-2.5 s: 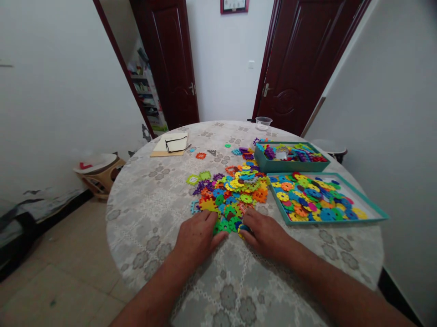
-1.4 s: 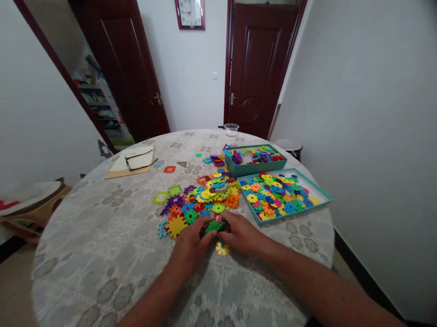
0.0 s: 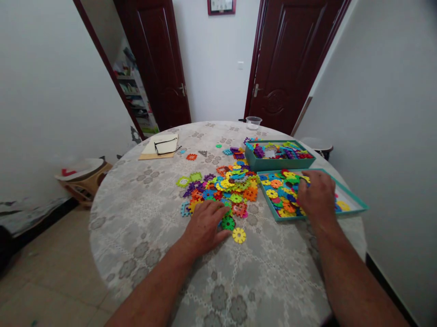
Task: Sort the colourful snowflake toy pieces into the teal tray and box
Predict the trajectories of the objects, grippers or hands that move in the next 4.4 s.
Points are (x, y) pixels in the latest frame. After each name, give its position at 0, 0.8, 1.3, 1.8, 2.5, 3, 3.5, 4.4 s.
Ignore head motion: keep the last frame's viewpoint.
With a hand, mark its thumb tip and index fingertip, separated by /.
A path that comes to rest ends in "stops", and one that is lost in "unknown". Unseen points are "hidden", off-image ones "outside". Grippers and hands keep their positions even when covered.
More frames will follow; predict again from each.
yellow snowflake piece: (239, 235) (236, 238) (231, 222) (233, 219) (240, 208) (250, 202) (241, 208) (282, 182)
green snowflake piece: hidden hidden (209, 217) (209, 217) (209, 217) (209, 217) (219, 213) (279, 178)
left hand: (230, 233)/(231, 210) (230, 230)/(227, 224) (208, 210)/(213, 207) (209, 212)/(213, 198) (211, 209)/(214, 199) (206, 201)/(210, 197) (227, 215)/(227, 212) (228, 223)/(227, 208)
right hand: (301, 180)/(298, 174) (239, 239)/(240, 234) (232, 227)/(231, 220) (234, 222)/(231, 223) (240, 210)/(238, 210) (245, 202)/(246, 202) (236, 212)/(234, 214) (277, 185)/(274, 179)

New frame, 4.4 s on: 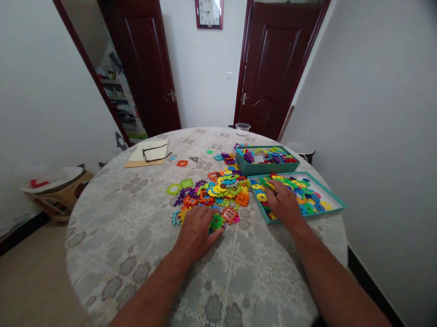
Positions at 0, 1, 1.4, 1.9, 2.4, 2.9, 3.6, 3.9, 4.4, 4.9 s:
green snowflake piece: (216, 222) (218, 223) (217, 226) (235, 209) (233, 213) (227, 228) (228, 220) (249, 196) hidden hidden
blue snowflake piece: hidden hidden hidden (203, 214) (207, 212) (203, 210) (222, 220) hidden hidden hidden
left hand: (220, 230)/(219, 214) (221, 229)/(217, 226) (222, 229)/(218, 225) (205, 219)/(204, 206) (212, 218)/(209, 207) (203, 214)/(208, 207) (221, 225)/(222, 218) (217, 229)/(219, 210) (217, 228)/(223, 211) (216, 220)/(219, 217)
right hand: (266, 189)/(263, 183) (227, 228)/(219, 221) (224, 229)/(220, 230) (238, 208)/(241, 215) (231, 211)/(232, 211) (228, 232)/(221, 232) (228, 221)/(225, 223) (249, 197)/(247, 191) (278, 185)/(277, 175) (237, 214)/(228, 211)

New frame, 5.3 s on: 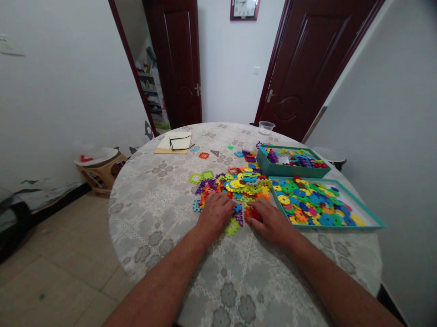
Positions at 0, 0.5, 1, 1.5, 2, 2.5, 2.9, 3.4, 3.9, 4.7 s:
blue snowflake piece: (238, 208) (238, 208) (236, 206) (234, 205) (247, 210) (309, 190) hidden hidden hidden hidden
lime green square frame pieces: (232, 227) (232, 227) (232, 227) (232, 227) (232, 227) (232, 227) (232, 227) (232, 227) (240, 227) (244, 230)
red square frame piece: (251, 214) (251, 214) (251, 214) (251, 214) (251, 214) (251, 214) (251, 214) (251, 214) (253, 214) (247, 223)
left hand: (234, 211)/(235, 209) (236, 219)/(235, 210) (232, 204)/(231, 204) (232, 199)/(235, 201) (244, 213)/(241, 202) (219, 194)/(218, 193) (220, 237)/(224, 220) (222, 240)/(226, 224) (235, 238)/(236, 220) (236, 238)/(240, 221)
right hand: (250, 218)/(246, 208) (248, 216)/(245, 214) (249, 212)/(244, 207) (249, 211)/(243, 201) (244, 218)/(238, 202) (304, 189)/(303, 180) (266, 207)/(259, 200) (251, 223)/(245, 215) (257, 217)/(251, 208) (249, 228)/(238, 220)

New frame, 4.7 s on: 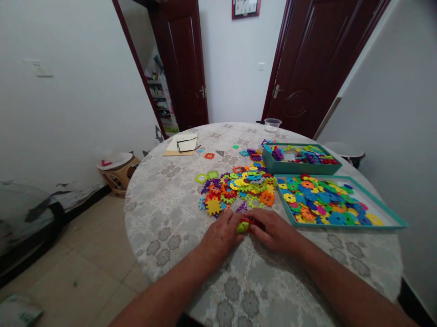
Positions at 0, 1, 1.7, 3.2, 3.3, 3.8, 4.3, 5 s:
lime green square frame pieces: (242, 226) (243, 229) (243, 228) (249, 229) (249, 228) (253, 217) (253, 218) (255, 214)
yellow square piece: (213, 206) (214, 206) (234, 219) (246, 222) (245, 222) hidden hidden hidden
left hand: (240, 236)/(244, 218) (214, 211)/(216, 195) (232, 223)/(234, 222) (240, 228)/(248, 226) (236, 223)/(243, 221) (224, 208)/(228, 205) (236, 211)/(231, 205) (228, 201)/(229, 198)
right hand: (252, 226)/(241, 218) (247, 234)/(240, 228) (246, 231)/(243, 232) (251, 227)/(244, 222) (253, 227)/(249, 224) (257, 220)/(259, 220) (256, 220)/(257, 220) (256, 217)/(255, 215)

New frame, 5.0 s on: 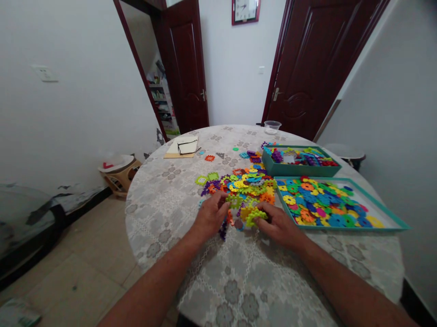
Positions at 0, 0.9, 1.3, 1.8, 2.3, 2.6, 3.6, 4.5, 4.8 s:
lime green square frame pieces: (255, 216) (265, 199) (289, 144) (280, 146) hidden hidden hidden hidden hidden
purple triangle piece: (242, 211) (242, 211) (242, 211) (242, 211) (242, 211) (242, 211) (238, 214) (229, 229) (226, 224)
left hand: (228, 203)/(229, 200) (227, 206)/(232, 202) (224, 205)/(229, 202) (223, 204)/(229, 203) (219, 198)/(223, 199) (215, 195)/(219, 195) stops
right hand: (256, 219)/(255, 217) (266, 202)/(267, 202) (291, 148)/(294, 145) (288, 148)/(285, 143) (256, 190)/(252, 190) (248, 212)/(247, 205) (240, 219)/(239, 216) (233, 229)/(227, 222) (234, 227)/(227, 222)

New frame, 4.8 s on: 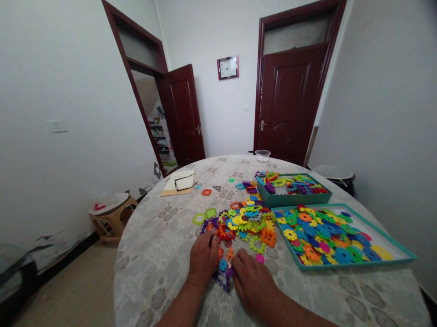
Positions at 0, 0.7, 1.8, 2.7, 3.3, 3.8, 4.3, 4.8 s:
purple triangle piece: (230, 272) (227, 271) (244, 258) (207, 248) (206, 264) (212, 277) (216, 273) (218, 273)
orange triangle piece: (229, 255) (229, 255) (233, 265) (215, 247) (219, 273) (224, 289) (228, 286) (228, 281)
dark purple triangle piece: (223, 281) (223, 281) (223, 281) (223, 281) (223, 281) (226, 277) (232, 272) (223, 273)
left hand: (214, 237)/(219, 237) (217, 238)/(220, 239) (230, 266)/(237, 254) (216, 250)/(216, 247) (213, 273)/(215, 270) (216, 287)/(218, 285) (222, 283)/(224, 280) (221, 284)/(221, 273)
right hand: (239, 275)/(231, 268) (240, 272)/(231, 268) (241, 264)/(237, 267) (244, 276)/(233, 261) (241, 278)/(238, 280) (233, 283)/(234, 281) (237, 279)/(236, 275) (235, 279)/(225, 279)

